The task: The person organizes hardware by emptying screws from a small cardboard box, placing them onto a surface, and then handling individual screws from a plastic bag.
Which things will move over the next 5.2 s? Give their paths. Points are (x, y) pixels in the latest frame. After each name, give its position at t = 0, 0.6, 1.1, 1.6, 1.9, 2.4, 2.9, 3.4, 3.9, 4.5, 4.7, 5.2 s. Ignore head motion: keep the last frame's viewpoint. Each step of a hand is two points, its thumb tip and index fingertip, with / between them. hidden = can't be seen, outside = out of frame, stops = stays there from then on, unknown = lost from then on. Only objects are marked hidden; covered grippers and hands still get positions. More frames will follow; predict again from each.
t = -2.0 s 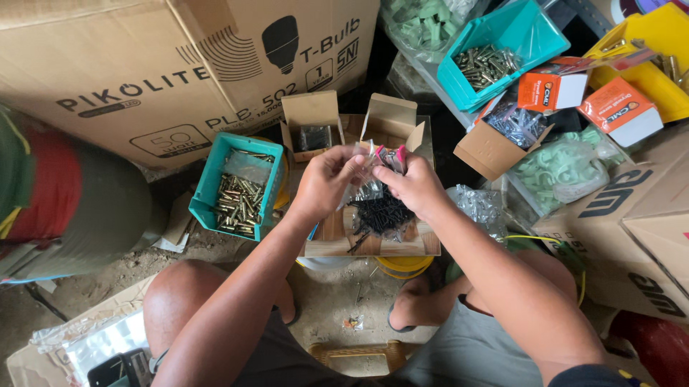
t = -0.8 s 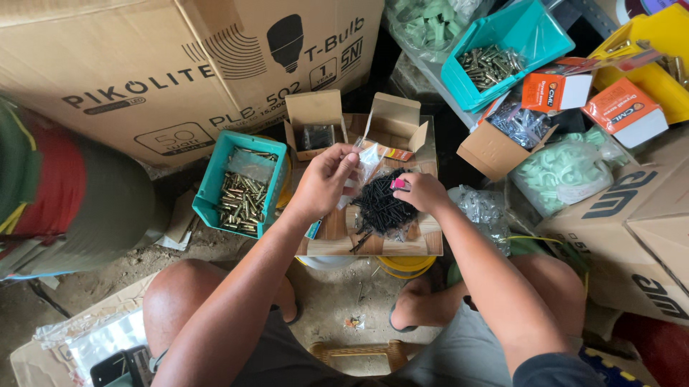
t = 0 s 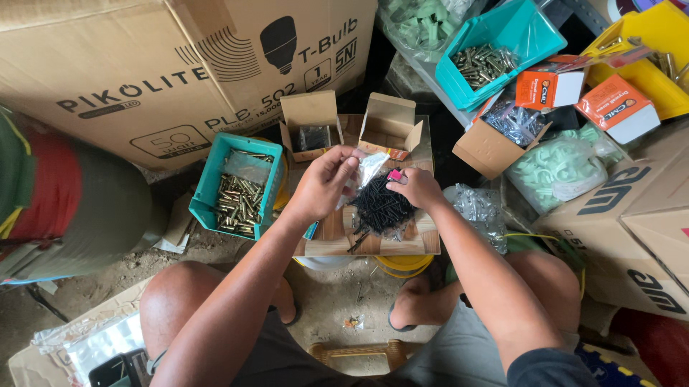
small clear plastic bag: (368, 169) (370, 168) (380, 174) (378, 175) (370, 172) (372, 171) (369, 172) (368, 171) (367, 148) (352, 138) (342, 130) (352, 135)
small pink stapler: (396, 175) (405, 148) (418, 129) (410, 140) (403, 149) (410, 153) (396, 171) (393, 178) (401, 163) (408, 138) (385, 164) (324, 222)
black screws: hidden hidden (386, 152) (384, 161) (382, 170) (379, 169) (373, 174) (370, 180) (370, 166) (348, 160) (339, 149) (349, 158)
left hand: (356, 159)/(364, 159) (356, 159)/(364, 156) (366, 166)/(372, 161) (368, 167)/(369, 164) (367, 164)/(367, 163) (362, 157)/(365, 153) (362, 159)/(364, 154) (365, 161)/(368, 157) (352, 153)/(363, 152) (337, 145)/(344, 139) (332, 142)/(332, 132) (345, 148)/(345, 143)
right hand: (388, 186)/(399, 183) (395, 160)/(396, 164) (400, 135)/(403, 143) (388, 147)/(398, 154) (388, 157)/(403, 166) (395, 163)/(400, 146) (385, 175)/(383, 158) (386, 183)/(385, 171) (389, 166)/(392, 158) (402, 139)/(397, 143) (372, 167)/(379, 181) (322, 234)/(338, 220)

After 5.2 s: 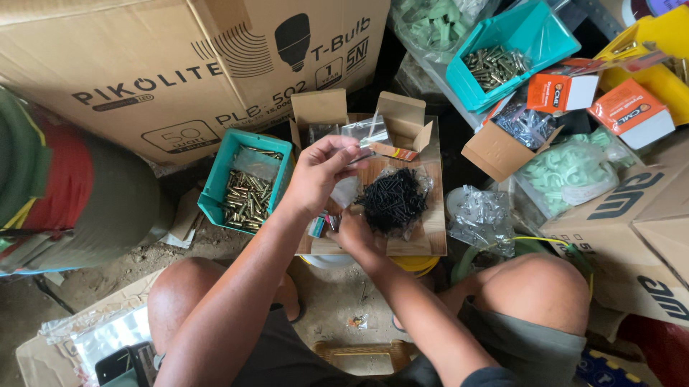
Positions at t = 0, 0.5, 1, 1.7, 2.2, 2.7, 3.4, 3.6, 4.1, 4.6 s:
small clear plastic bag: (364, 134) (367, 138) (364, 140) (367, 142) (364, 135) (365, 145) (379, 157) (376, 157) (372, 159) (369, 160)
black screws: hidden hidden hidden hidden (419, 125) (396, 157) (385, 162) (379, 165) hidden hidden
left hand: (356, 147)/(356, 142) (358, 149)/(360, 144) (357, 147)/(359, 145) (355, 145)/(360, 144) (347, 136)/(354, 135) (344, 143)/(353, 145) (361, 155)/(372, 161) (358, 151)/(370, 158) (352, 149)/(368, 150) (356, 154)/(370, 156)
right hand: (327, 233)/(344, 220) (355, 237)/(354, 242) (361, 236)/(360, 236) (395, 185)/(396, 183) (423, 130)/(419, 120) (418, 159)/(411, 150) (405, 172)/(399, 164) (397, 177)/(386, 162) (395, 172)/(389, 164) (390, 176)/(384, 172)

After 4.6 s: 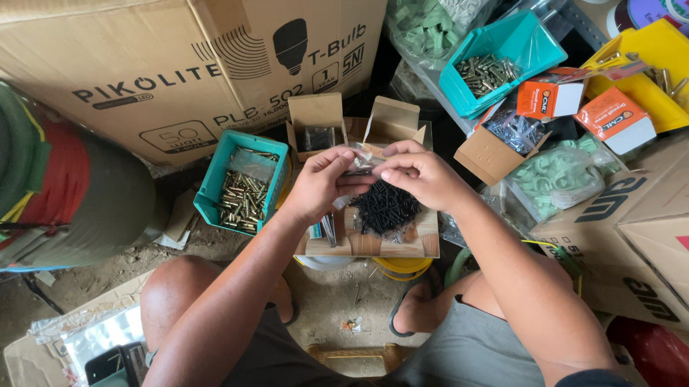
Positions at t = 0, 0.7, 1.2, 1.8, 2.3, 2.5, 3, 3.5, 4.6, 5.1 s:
small clear plastic bag: (364, 159) (338, 144) (343, 142) (356, 146) (356, 151) (356, 151) (358, 155) (358, 148) stops
black screws: hidden hidden hidden (397, 142) (369, 156) (364, 157) hidden hidden hidden hidden
left hand: (351, 153)/(365, 155) (322, 137)/(331, 137) (327, 137)/(337, 138) (335, 140)/(345, 142) (343, 145)/(350, 151) (342, 144)/(350, 150) (344, 146)/(357, 148) (336, 143)/(348, 147) (331, 143)/(343, 142) (330, 142)/(341, 142)
right hand: (384, 175)/(378, 171) (387, 203)/(398, 212) (386, 192)/(390, 193) (407, 137)/(412, 128) (378, 158)/(380, 147) (379, 158)/(373, 149) (374, 167)/(376, 156) (370, 171)/(369, 149) (392, 203)/(386, 209) (381, 191)/(378, 190)

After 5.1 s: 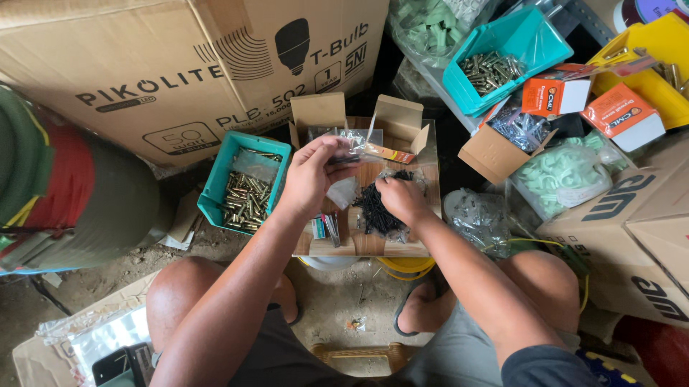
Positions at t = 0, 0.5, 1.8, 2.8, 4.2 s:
small clear plastic bag: (356, 146) (358, 145) (359, 153) (369, 163) (352, 142)
left hand: (333, 142)/(344, 142) (333, 141)/(343, 142) (344, 146)/(355, 148) (353, 152)/(359, 157) (329, 137)/(337, 139)
right hand: (384, 191)/(381, 189) (382, 193)/(383, 187) (382, 157)/(380, 151) (377, 174)/(379, 163) (389, 168)/(386, 162)

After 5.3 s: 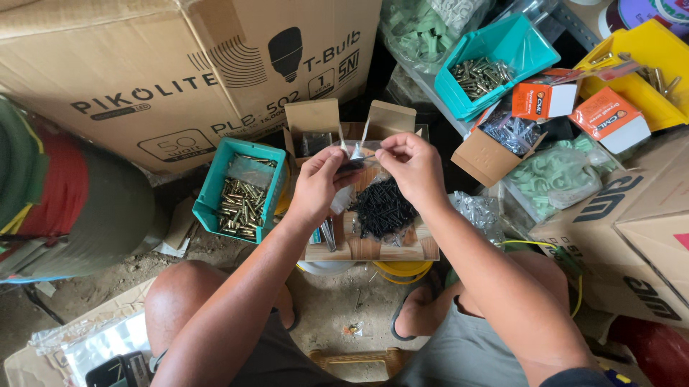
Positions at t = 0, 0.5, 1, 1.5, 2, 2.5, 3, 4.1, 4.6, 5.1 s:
small clear plastic bag: (358, 157) (358, 153) (351, 148) (352, 148) (350, 146) (358, 151) (358, 157) (365, 167) (359, 176) (357, 179)
black screws: hidden hidden hidden hidden (391, 149) (376, 157) (368, 162) hidden hidden hidden
left hand: (340, 152)/(353, 152) (335, 149)/(344, 149) (327, 145)/(341, 144) (327, 145)/(339, 144) (325, 143)/(337, 141) (335, 145)/(349, 144) (337, 150)/(351, 150) (349, 152)/(362, 158) (344, 153)/(357, 162) (345, 157)/(361, 166)
right hand: (377, 153)/(380, 146) (387, 147)/(377, 131) (395, 206)/(399, 205) (385, 213)/(383, 210) (398, 150)/(397, 144) (392, 163)/(391, 154) (378, 166)/(374, 156) (379, 173)/(379, 163) (391, 165)/(378, 158) (393, 193)/(400, 187)

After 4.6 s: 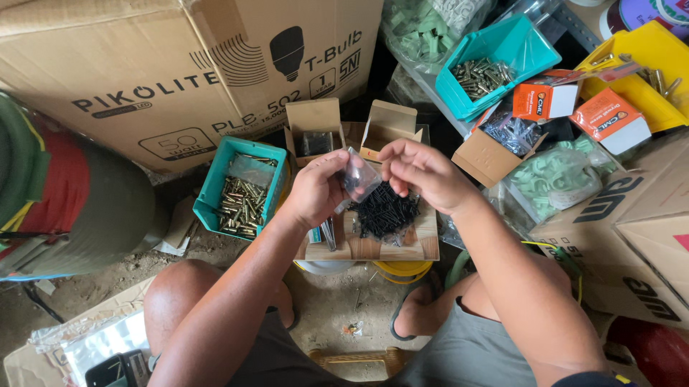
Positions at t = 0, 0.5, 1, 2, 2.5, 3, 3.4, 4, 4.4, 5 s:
small clear plastic bag: (360, 176) (358, 180) (356, 177) (351, 174) (350, 173) (348, 146) (354, 158) (358, 157) (364, 161) (367, 160)
black screws: hidden hidden hidden hidden hidden (388, 163) (404, 151) (386, 161) (379, 166) hidden
left hand: (345, 153)/(358, 163) (347, 157)/(363, 166) (344, 154)/(360, 164) (337, 152)/(353, 159) (334, 148)/(351, 158) (322, 141)/(334, 143) (328, 143)/(344, 148) (331, 143)/(347, 147) (341, 153)/(356, 152) (343, 152)/(359, 152)
right hand: (392, 166)/(379, 158) (393, 194)/(401, 188) (397, 200)/(409, 199) (385, 210)/(383, 206) (385, 202)/(382, 198) (395, 151)/(394, 147) (419, 140)/(416, 138) (406, 163)/(396, 157) (393, 166)/(384, 159) (392, 165)/(383, 156)

